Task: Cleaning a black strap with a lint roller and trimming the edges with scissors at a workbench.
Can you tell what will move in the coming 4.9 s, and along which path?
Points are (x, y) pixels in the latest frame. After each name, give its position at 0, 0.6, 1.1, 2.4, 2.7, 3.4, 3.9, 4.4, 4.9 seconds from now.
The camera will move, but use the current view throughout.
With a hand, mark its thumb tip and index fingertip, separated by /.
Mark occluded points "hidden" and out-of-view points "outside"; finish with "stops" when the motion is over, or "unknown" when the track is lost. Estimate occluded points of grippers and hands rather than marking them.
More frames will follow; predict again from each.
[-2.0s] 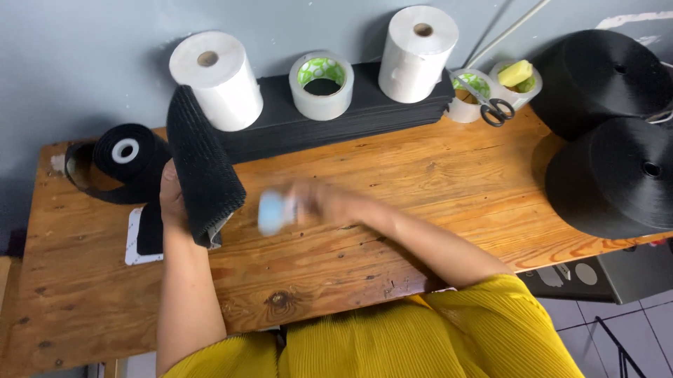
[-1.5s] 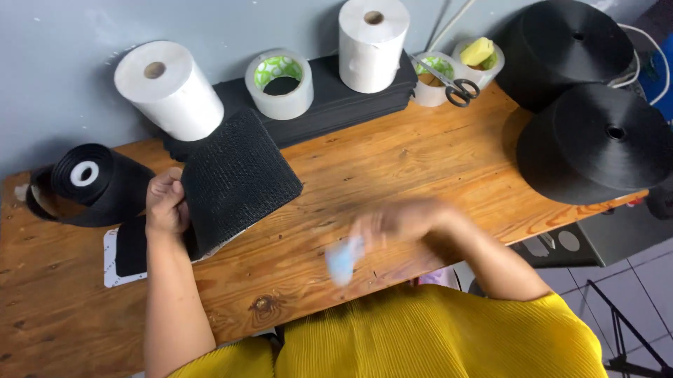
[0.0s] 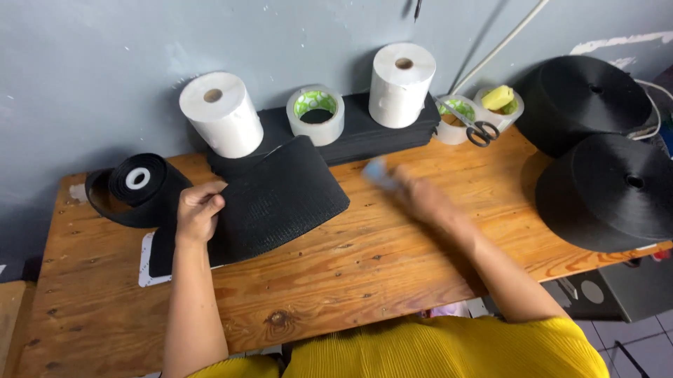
small light-blue brush: (383, 176) (324, 190) (281, 192) (448, 148) (453, 184) (402, 180) (346, 296) (385, 221) (467, 158)
plain black strap: (263, 205) hidden hidden (283, 208) (285, 223) (279, 225) (228, 216) (272, 226) (275, 228)
black strip with white printed backing: (149, 262) (82, 274) (82, 317) (310, 231) (302, 253) (292, 257) (263, 236) (177, 206) (236, 210)
left hand: (224, 196)/(228, 191) (19, 240)/(42, 221) outside/(15, 295) (251, 190)/(248, 183) (277, 195)/(279, 191) (272, 199)/(270, 192) (203, 196)/(187, 197) (293, 198)/(290, 193) (304, 202)/(304, 192)
right hand: (391, 191)/(392, 183) (336, 183)/(331, 191) (292, 196)/(295, 191) (451, 155)/(459, 149) (466, 183)/(464, 184) (400, 205)/(393, 199) (365, 286)/(348, 288) (408, 227)/(396, 219) (472, 169)/(472, 158)

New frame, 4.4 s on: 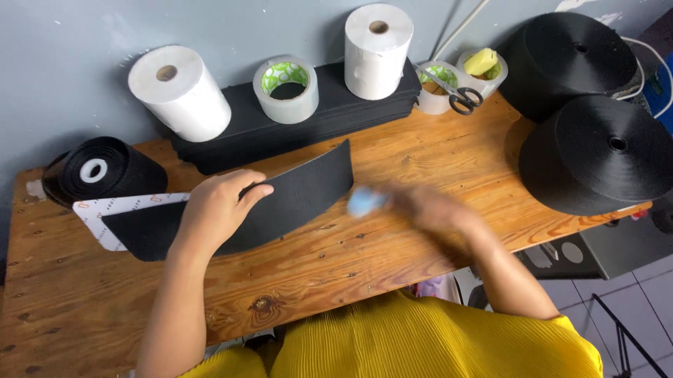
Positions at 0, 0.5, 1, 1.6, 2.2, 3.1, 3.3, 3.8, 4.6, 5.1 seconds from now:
small light-blue brush: (369, 201) (451, 129) (431, 177) (392, 256) (409, 162) (292, 159) (256, 267) (358, 307) (400, 142) (439, 163)
plain black strap: (247, 215) (255, 216) (256, 217) (257, 211) (257, 197) (175, 160) (197, 153) (239, 179) (257, 203) (263, 214)
black strip with white printed backing: (137, 202) (205, 202) (205, 202) (205, 202) (223, 219) (154, 194) (181, 204) (235, 199) (205, 205) (215, 200)
left hand: (268, 185)/(264, 179) (283, 186)/(282, 176) (291, 227)/(291, 182) (288, 233)/(292, 185) (272, 211)/(273, 165) (158, 234)/(161, 159) (174, 226)/(176, 158) (226, 224)/(230, 171) (276, 224)/(277, 185) (292, 229)/(299, 198)
right hand: (392, 205)/(380, 198) (456, 141)/(456, 130) (458, 187)/(453, 175) (436, 203)/(445, 205) (436, 172)/(428, 168) (311, 169)/(301, 156) (292, 252)/(276, 253) (372, 284)/(364, 292) (421, 154)/(413, 135) (460, 172)/(461, 173)

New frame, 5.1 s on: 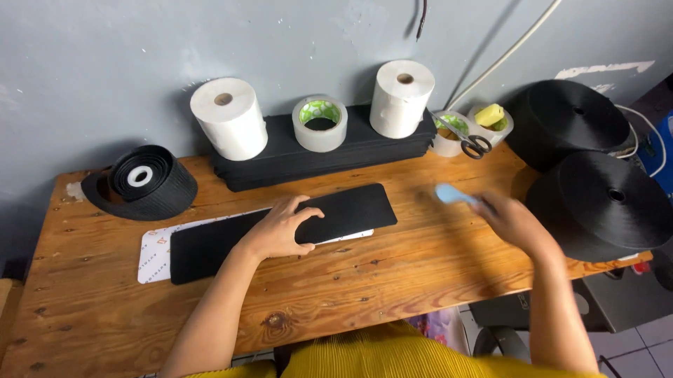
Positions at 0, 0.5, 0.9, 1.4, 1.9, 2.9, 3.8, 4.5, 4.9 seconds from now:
small light-blue brush: (455, 195) (420, 166) (434, 163) stops
black-handled scissors: (465, 139) (465, 139) (465, 139) (465, 139) (465, 139) (465, 139) (463, 137) (460, 137) (484, 131)
plain black strap: (284, 231) (294, 227) (294, 227) (294, 227) (294, 227) (297, 227) (280, 230) stops
left hand: (311, 247)/(321, 218) (318, 247)/(323, 210) (320, 245)/(323, 210) (324, 244)/(326, 210) (326, 244)/(328, 209) (326, 245)/(328, 208) (308, 251)/(312, 208) (369, 208)/(360, 188) (361, 201)/(359, 188)
right hand: (472, 207)/(473, 209) (430, 173)/(430, 163) (420, 186)/(409, 160) (402, 185)/(394, 178) (397, 188)/(391, 179) (403, 183)/(400, 178) (465, 151)/(468, 138) (467, 149)/(476, 140) (485, 144)/(489, 140)

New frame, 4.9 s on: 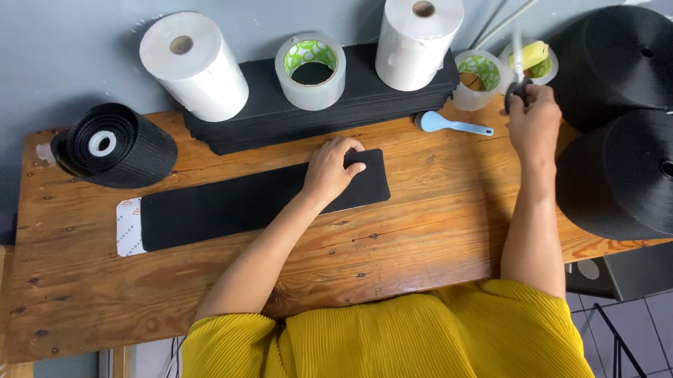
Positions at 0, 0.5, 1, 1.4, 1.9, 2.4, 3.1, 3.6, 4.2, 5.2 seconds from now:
black-handled scissors: (518, 80) (438, 136) (399, 164) (395, 162) (393, 164) (394, 174) stops
left hand: (362, 166)/(360, 152) (360, 145)/(358, 129) (364, 145)/(362, 135) (361, 150)/(365, 139) (362, 155)/(369, 144) (362, 159)/(371, 151) (363, 159)/(371, 154) (363, 160)/(371, 157) stops
right hand: (518, 96)/(523, 91) (427, 170)/(429, 142) (401, 193)/(410, 160) (396, 191)/(406, 160) (395, 196)/(402, 166) (408, 199)/(396, 190) (406, 203)/(394, 193) (404, 205)/(395, 190) (401, 202)/(400, 191) (396, 207)/(398, 192)

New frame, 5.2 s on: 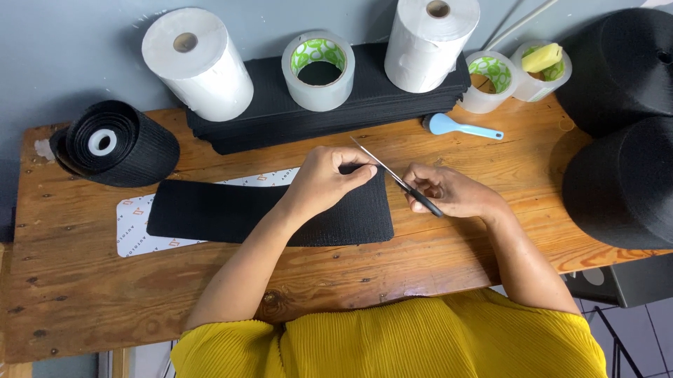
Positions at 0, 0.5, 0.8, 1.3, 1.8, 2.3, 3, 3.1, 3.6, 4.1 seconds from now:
black-handled scissors: (401, 181) (402, 181) (401, 176) (421, 160) (510, 102) (505, 93) (503, 83) stops
plain black strap: (270, 211) (271, 211) (270, 211) (270, 209) (273, 208) (274, 207) (274, 200) (272, 203) (262, 206) (277, 198)
left hand: (373, 167)/(382, 163) (374, 165)/(379, 167) (376, 165)/(382, 165) (375, 162)/(386, 152) (376, 166)/(386, 159) (376, 167)/(380, 152) (376, 154)/(376, 142) (370, 156)/(370, 140) (299, 202)/(298, 166) (315, 193)/(306, 156)
right hand: (404, 211)/(405, 195) (407, 205)/(407, 188) (405, 200)/(411, 187) (421, 190)/(426, 174) (505, 128)/(527, 114) (513, 111)/(525, 102) (397, 167)/(391, 160) (388, 169)/(388, 168) (377, 170)/(380, 166) (392, 164)/(398, 152)

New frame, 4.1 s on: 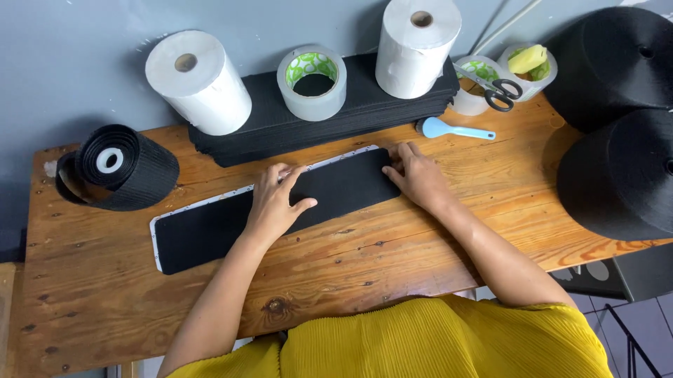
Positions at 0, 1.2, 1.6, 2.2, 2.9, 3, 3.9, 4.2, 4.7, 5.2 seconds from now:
plain black strap: (278, 208) (303, 206) (337, 167) (334, 169) (339, 160) (338, 159) (332, 157) (329, 158) (329, 166) hidden
black strip with white printed backing: (252, 189) (304, 233) (339, 154) (333, 154) (329, 148) (323, 148) (319, 145) (325, 145) (326, 147) (324, 186)
left hand: (314, 201)/(304, 166) (283, 210)/(274, 184) (249, 190)/(241, 180) (224, 191)/(216, 182) (218, 180)/(211, 176) (219, 181)/(212, 181) (202, 180)/(200, 178) (199, 182)/(196, 175) (190, 187)/(187, 188) (200, 235)/(205, 230)
right hand: (388, 170)/(394, 158) (409, 147)/(414, 137) (438, 139)/(440, 129) (457, 136)/(458, 128) (463, 128)/(467, 126) (465, 127)/(468, 124) (457, 125)/(462, 124) (454, 125)/(456, 121) (462, 128)/(467, 128) (452, 165)/(443, 163)

